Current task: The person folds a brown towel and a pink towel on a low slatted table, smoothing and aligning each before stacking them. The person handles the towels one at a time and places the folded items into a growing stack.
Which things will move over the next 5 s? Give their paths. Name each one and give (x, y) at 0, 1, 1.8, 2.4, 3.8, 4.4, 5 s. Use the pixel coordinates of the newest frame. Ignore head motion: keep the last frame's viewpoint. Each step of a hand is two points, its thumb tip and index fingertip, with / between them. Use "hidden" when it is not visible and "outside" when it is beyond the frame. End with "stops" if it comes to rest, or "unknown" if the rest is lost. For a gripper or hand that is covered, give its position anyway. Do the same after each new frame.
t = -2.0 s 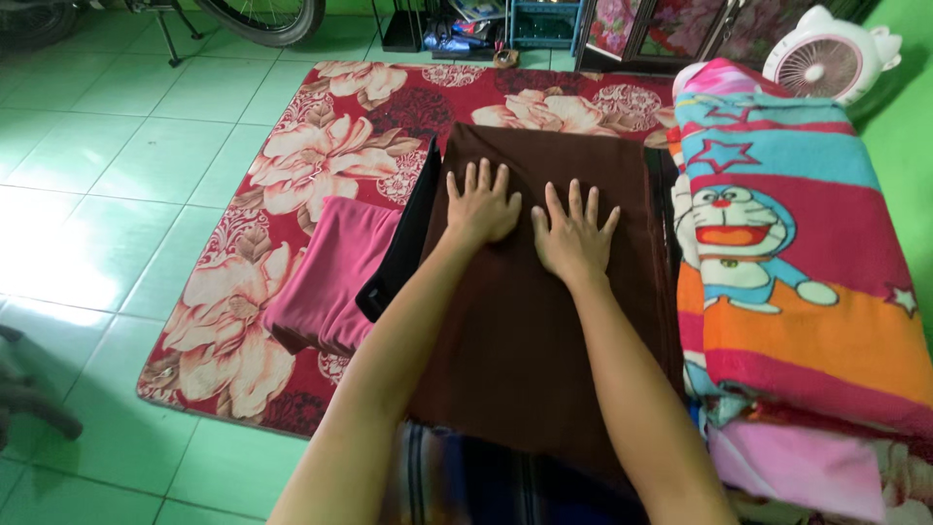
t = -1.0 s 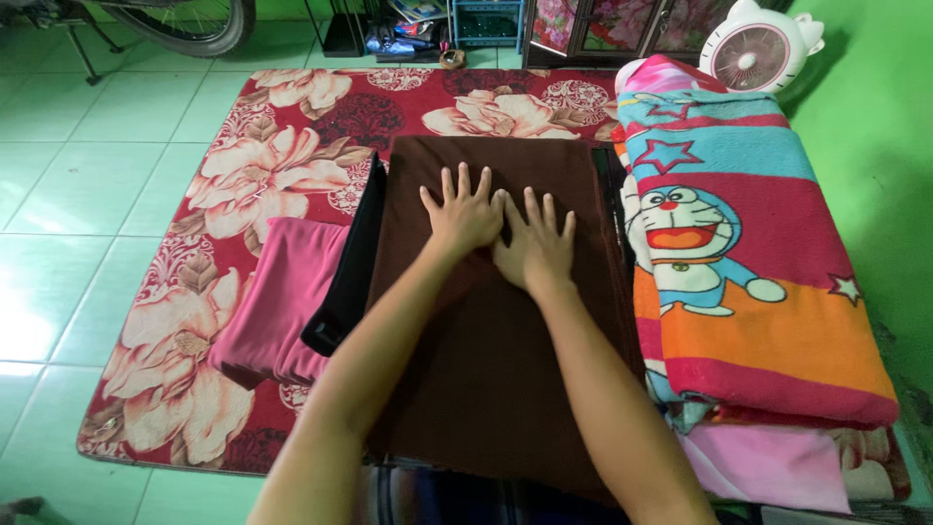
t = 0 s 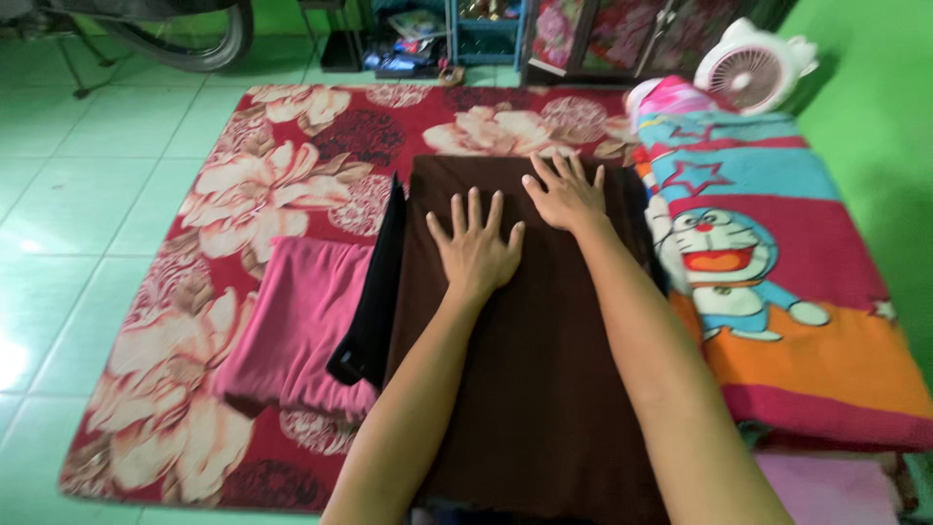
brown towel: (525, 321) (525, 321) (525, 321) (525, 321) (537, 323) (540, 309) (533, 294)
left hand: (521, 229)/(496, 193) (510, 229)/(511, 223) (434, 512)/(458, 453) outside/(454, 474) (417, 417)/(402, 408) (421, 387)/(397, 351) (397, 392)/(381, 343)
right hand: (527, 182)/(537, 153) (567, 348)/(589, 302) outside/(633, 454) outside/(634, 465) outside/(641, 461) outside/(583, 442) (647, 457)/(647, 416)

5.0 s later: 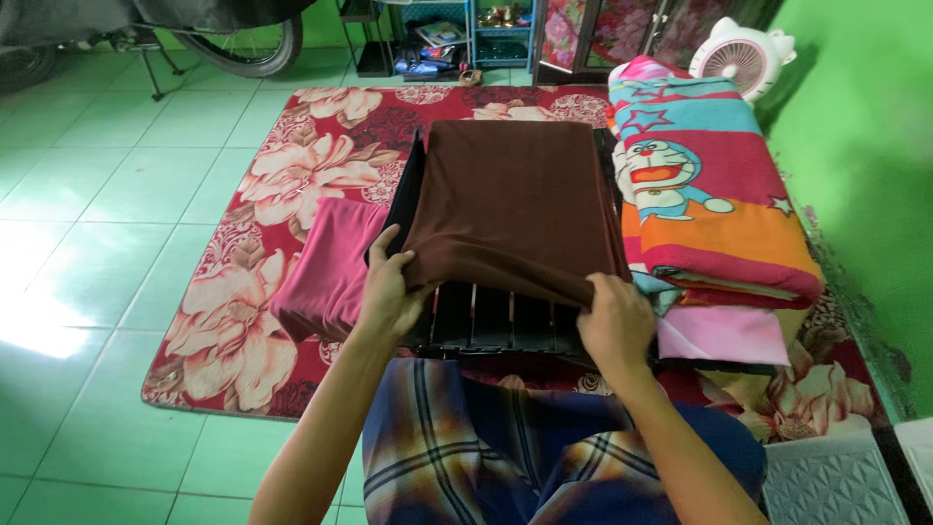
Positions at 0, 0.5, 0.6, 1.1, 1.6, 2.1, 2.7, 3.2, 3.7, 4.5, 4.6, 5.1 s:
brown towel: (515, 211) (507, 224) (509, 230) (513, 262) (516, 253) (525, 214) (514, 174) (510, 181) (508, 179) (510, 242) stops
left hand: (407, 256)/(396, 227) (373, 275)/(377, 257) (378, 283)/(382, 263) (368, 348)/(378, 332) (332, 351)/(382, 300) (374, 226)/(387, 219) (410, 93)/(408, 104) (467, 147)/(451, 125) (484, 162)/(467, 136) (487, 258)/(474, 218) stops
right hand: (593, 309)/(592, 277) (617, 328)/(598, 290) (623, 338)/(602, 298) (660, 404)/(634, 362) (697, 344)/(675, 298) (665, 194)/(648, 168) (610, 95)/(594, 88) (526, 146)/(528, 121) (521, 173)/(516, 148) (506, 261)/(526, 225) (508, 271)/(526, 231) (540, 254)/(560, 220)

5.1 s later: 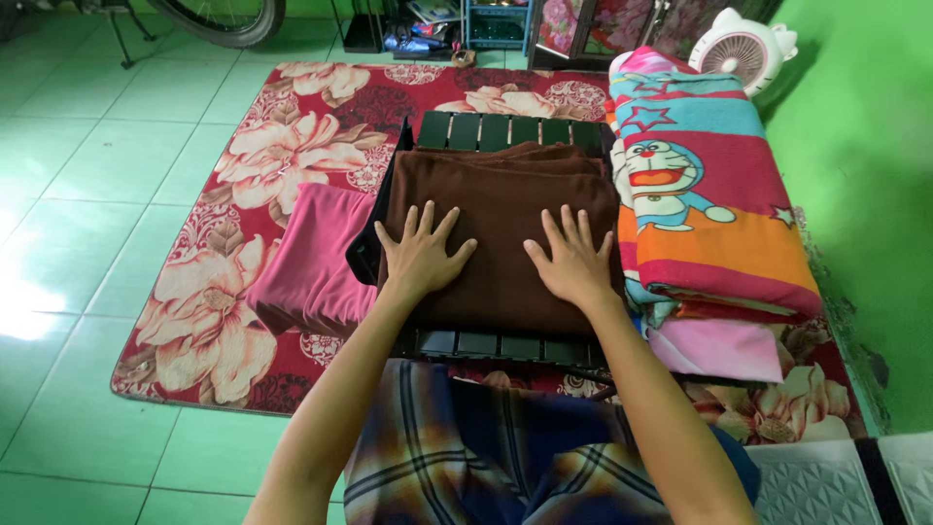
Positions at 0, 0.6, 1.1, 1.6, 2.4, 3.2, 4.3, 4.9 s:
left hand: (474, 245)/(453, 208) (577, 180)/(570, 165) (596, 164)/(591, 156) (590, 150)/(578, 148) (525, 168)/(510, 138) (517, 160)/(496, 147) (487, 136)/(477, 146) (520, 167)/(513, 135)
right hand: (528, 245)/(548, 210) (523, 242)/(544, 208) (522, 240)/(543, 209) (522, 242)/(548, 205) (539, 163)/(547, 141) (546, 159)/(555, 157) (510, 152)/(520, 141) (516, 196)/(533, 158)

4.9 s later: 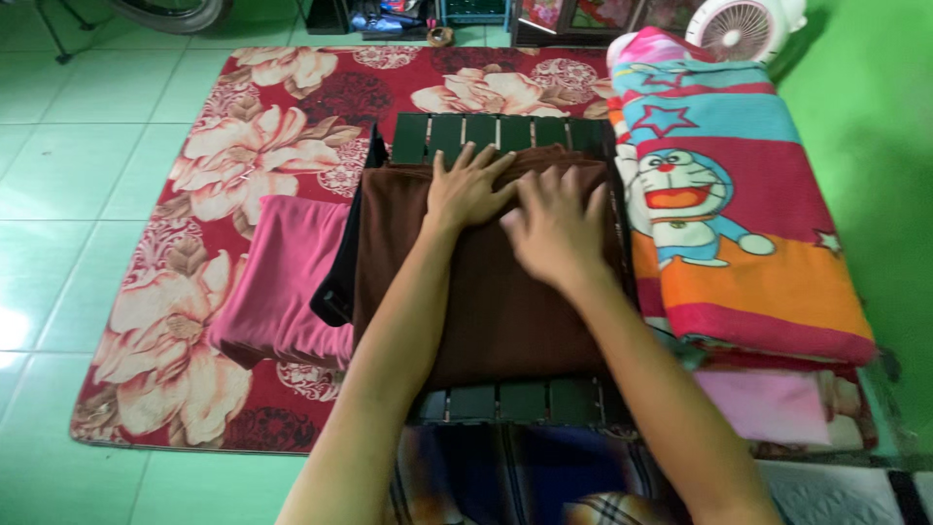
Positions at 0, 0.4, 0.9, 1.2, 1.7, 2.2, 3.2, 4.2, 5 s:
brown towel: (488, 265) (488, 265) (488, 265) (488, 265) (488, 265) (488, 265) (488, 265) (496, 279) (495, 344)
left hand: (519, 187)/(511, 149) (526, 179)/(511, 154) (451, 216)/(434, 179) (456, 218)/(431, 177) (482, 328)/(464, 276) (522, 337)/(493, 279) (524, 343)/(496, 282) (372, 373)/(391, 335) (352, 448)/(365, 410)
right hand: (515, 221)/(534, 177) (491, 260)/(511, 215) (503, 254)/(532, 212) (543, 234)/(594, 203) (545, 286)/(569, 243) (520, 233)/(548, 197) (534, 299)/(543, 252) (583, 379)/(577, 335) (602, 467)/(591, 413)

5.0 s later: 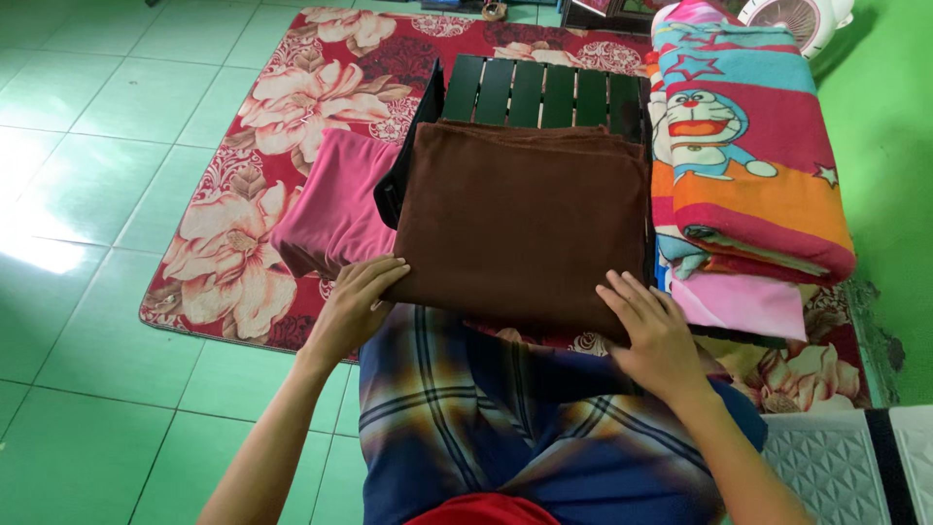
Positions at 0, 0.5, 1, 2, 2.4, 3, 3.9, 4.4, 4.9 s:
brown towel: (522, 226) (523, 222) (532, 144) (524, 164) (525, 161) (526, 157) (527, 165) (518, 182) (519, 178)
left hand: (392, 302)/(407, 264) (383, 271)/(385, 244) (405, 100)/(399, 86) (454, 119)/(428, 106) (519, 164)/(516, 126) (467, 118)/(445, 101) (486, 163)/(452, 150) (506, 137)/(483, 102) (537, 183)/(507, 139)
right hand: (606, 340)/(602, 287) (626, 309)/(621, 278) (650, 133)/(659, 133) (593, 148)/(628, 124) (528, 170)/(536, 139) (561, 155)/(586, 124) (572, 156)/(613, 142) (535, 221)/(572, 227) (542, 144)/(556, 111)

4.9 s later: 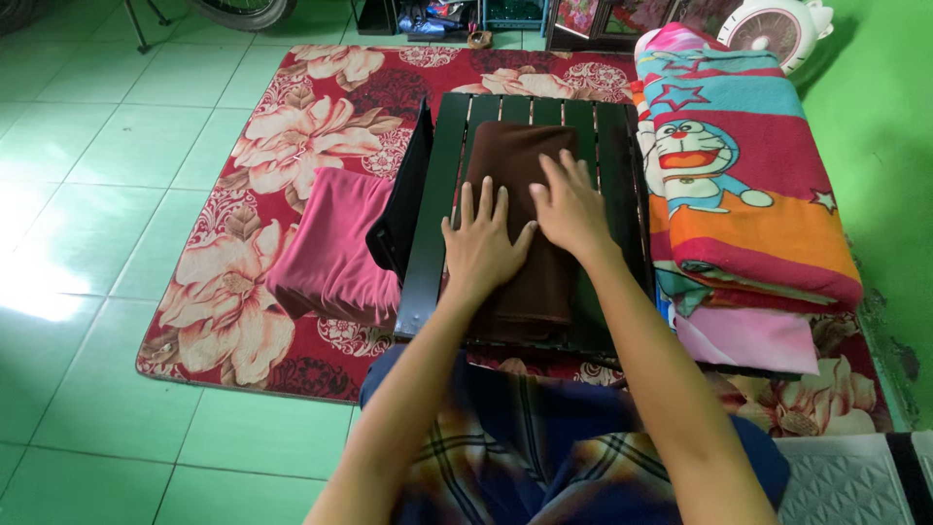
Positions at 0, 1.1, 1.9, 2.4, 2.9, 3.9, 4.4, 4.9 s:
left hand: (532, 229)/(499, 186) (547, 239)/(524, 190) (547, 231)/(524, 184) (515, 222)/(510, 188) (558, 202)/(550, 161) (530, 197)/(510, 147) (478, 271)/(442, 253) (505, 267)/(481, 240)
right hand: (535, 188)/(546, 154) (479, 153)/(500, 129) (543, 162)/(561, 145) (494, 276)/(536, 234) (500, 278)/(535, 239) (501, 280)/(526, 241) (536, 271)/(531, 255) (569, 275)/(557, 264)

